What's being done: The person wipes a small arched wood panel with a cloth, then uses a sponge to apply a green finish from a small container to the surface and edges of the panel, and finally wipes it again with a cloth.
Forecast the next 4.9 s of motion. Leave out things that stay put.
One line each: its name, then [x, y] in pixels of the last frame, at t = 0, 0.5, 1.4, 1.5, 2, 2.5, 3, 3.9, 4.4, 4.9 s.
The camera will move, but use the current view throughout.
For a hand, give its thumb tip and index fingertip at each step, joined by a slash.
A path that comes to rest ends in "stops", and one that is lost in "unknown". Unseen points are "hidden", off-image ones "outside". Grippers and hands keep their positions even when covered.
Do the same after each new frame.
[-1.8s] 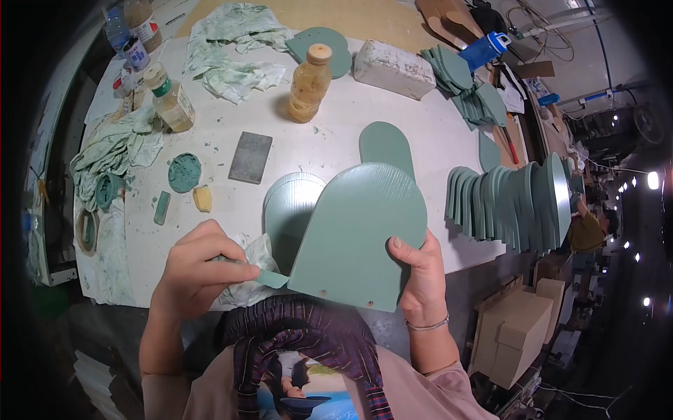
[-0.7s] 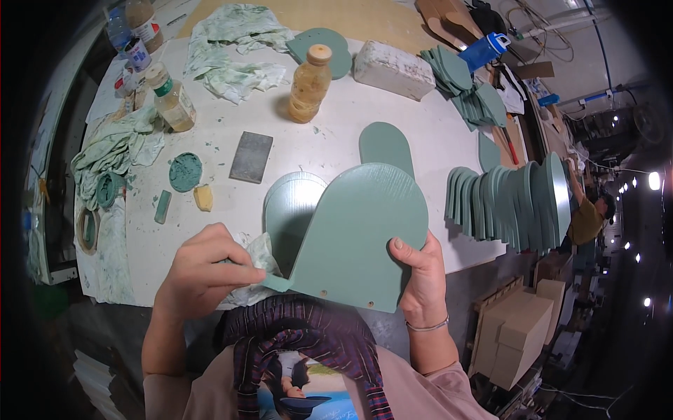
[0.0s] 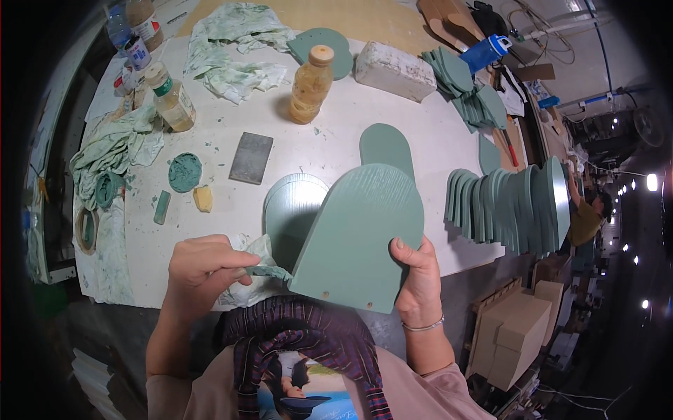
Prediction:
green arched wood panel: [360, 240] [354, 248] [359, 242] [357, 242] [367, 241] [371, 241] [331, 247] [307, 213] [303, 222] [304, 212]
putty-covered metal spatula: [267, 272] [279, 294] [167, 192] stops
small stained white cloth: [254, 265] [254, 265] [257, 272] [252, 276] [289, 288] [254, 226] [285, 180] [233, 243] stops
left hand: [245, 271]/[255, 257] [256, 284]/[267, 276] [241, 264]/[251, 245] [243, 279]/[258, 264] [273, 295]/[293, 300] [249, 257]/[235, 251] [284, 179]/[276, 170] [261, 212]/[268, 212] [254, 232]/[262, 224] [260, 229]/[268, 214]
right hand: [390, 240]/[386, 215] [388, 242]/[365, 220] [388, 238]/[375, 220] [383, 235]/[370, 218] [394, 234]/[381, 217] [396, 234]/[374, 216] [350, 242]/[347, 218] [379, 222]/[345, 215] [344, 258]/[337, 228] [335, 254]/[321, 231]

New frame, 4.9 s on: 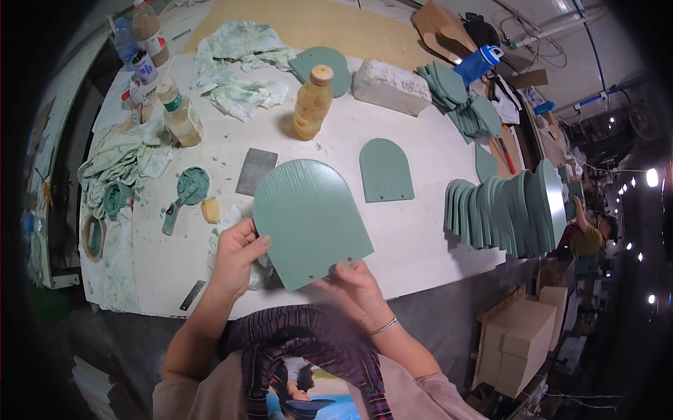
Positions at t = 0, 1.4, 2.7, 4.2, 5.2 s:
green arched wood panel: [310, 223] [347, 221] [353, 225] [346, 226] [332, 244]
yellow sponge: [210, 210] [215, 210] [299, 287] [295, 271] [225, 221]
left hand: [268, 238]/[276, 224] [214, 221]/[206, 202] [295, 294]/[288, 271] [290, 275]/[285, 258] [227, 236]/[211, 207]
right hand: [340, 261]/[326, 241] [353, 251]/[348, 235] [360, 260]/[367, 230] [355, 260]/[358, 221] [354, 281]/[351, 242]

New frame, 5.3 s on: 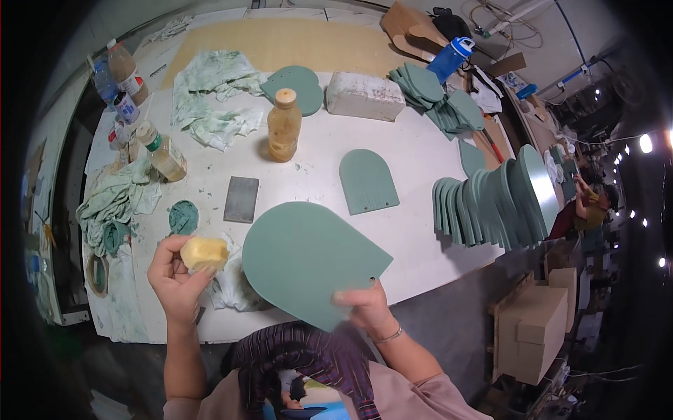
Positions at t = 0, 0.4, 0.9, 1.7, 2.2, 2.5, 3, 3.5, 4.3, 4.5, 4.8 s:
green arched wood panel: [312, 262] [307, 268] [304, 276] [303, 278] [299, 283] [307, 289] [320, 250] [327, 282] [332, 279] [329, 277] [329, 273]
yellow sponge: [205, 253] [207, 258] [283, 269] [292, 258] [239, 241] [291, 281] [282, 261] [260, 288] [195, 240] [197, 245] [206, 250]
left hand: [209, 268]/[191, 241] [209, 272]/[195, 242] [286, 281]/[271, 252] [292, 272]/[285, 245] [241, 256]/[231, 232] [282, 300]/[291, 274] [282, 274]/[276, 245] [262, 299]/[252, 273] [193, 253]/[192, 236] [200, 257]/[207, 243] [170, 242]/[169, 231]
right hand: [336, 297]/[332, 256] [332, 303]/[327, 260] [307, 304]/[302, 279] [300, 301]/[297, 284] [320, 301]/[309, 279] [326, 299]/[307, 280] [356, 252]/[339, 245] [368, 269]/[351, 258] [368, 267]/[352, 256] [365, 263]/[348, 254] [361, 260]/[345, 256]

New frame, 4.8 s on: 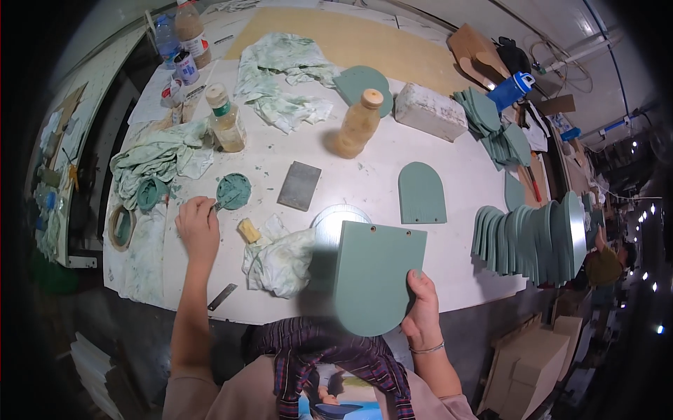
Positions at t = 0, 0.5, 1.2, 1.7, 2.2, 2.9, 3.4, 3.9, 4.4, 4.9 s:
green arched wood panel: [377, 276] [375, 277] [379, 276] [386, 267] [379, 273] [379, 274] [378, 274] [373, 263] [372, 273] [372, 278]
putty-covered metal spatula: [219, 205] [218, 199] [220, 217] [220, 217] [220, 217] [220, 217] [220, 217] [221, 210] [176, 209] [197, 219]
clear bottle with green label: [226, 121] [226, 121] [225, 117] [212, 167] [206, 205] [207, 186] [229, 108] stops
left hand: [212, 213]/[214, 201] [211, 205]/[209, 205] [240, 134]/[220, 112] [205, 196]/[199, 164] [186, 225]/[187, 203] [195, 217]/[188, 186] [235, 122]/[222, 100] [222, 224]/[214, 222] [182, 219]/[181, 222] [205, 229]/[193, 227]
right hand: [412, 269]/[396, 262] [404, 268]/[391, 262] [409, 268]/[396, 260] [412, 263]/[401, 255] [406, 266]/[396, 258] [406, 269]/[396, 260] [405, 267]/[395, 259] [399, 256]/[389, 249] [398, 265]/[388, 257] [398, 270]/[387, 261]

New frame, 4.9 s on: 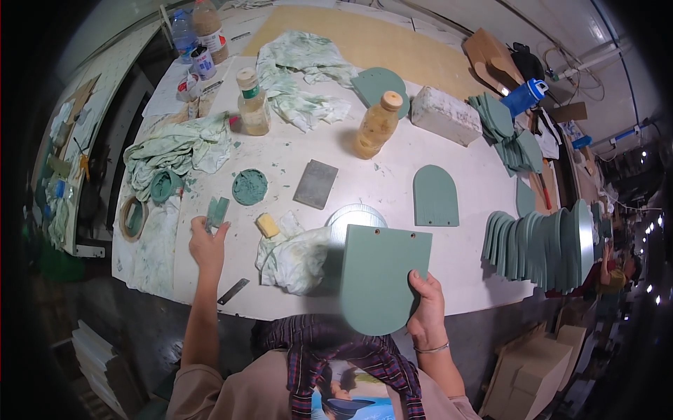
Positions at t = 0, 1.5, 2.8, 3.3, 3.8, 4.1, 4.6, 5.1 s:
putty-covered metal spatula: [211, 213] [237, 196] [238, 193] [241, 191] [241, 194] [238, 193] [226, 194] [227, 197]
left hand: [218, 224]/[206, 222] [231, 196]/[227, 199] [229, 194]/[226, 197] [231, 193]/[228, 196] [231, 192]/[228, 196] [229, 193]/[226, 197] [217, 196]/[214, 200] [218, 197]/[215, 200]

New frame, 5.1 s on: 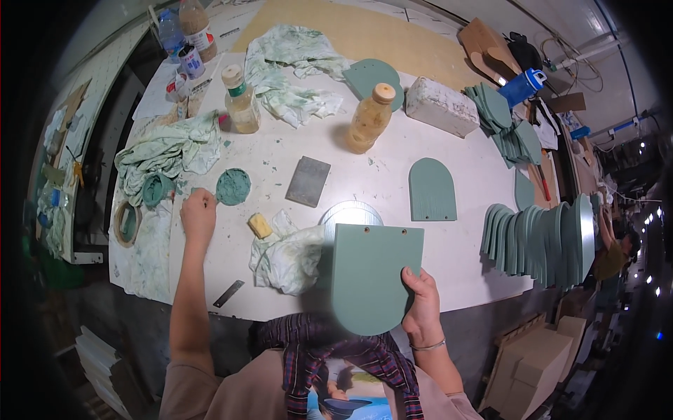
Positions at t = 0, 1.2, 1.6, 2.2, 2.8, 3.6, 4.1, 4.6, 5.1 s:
green arched wood panel: [375, 277] [376, 278] [376, 278] [375, 277] [376, 278] [373, 257] [358, 247] [364, 241] [364, 241]
left hand: [210, 197]/[208, 201] [213, 198]/[210, 201] [215, 197]/[211, 201] [216, 197]/[212, 201] [219, 192]/[215, 197] [221, 200]/[216, 204] [225, 210]/[223, 193] [232, 204]/[232, 199] [229, 211]/[227, 205]

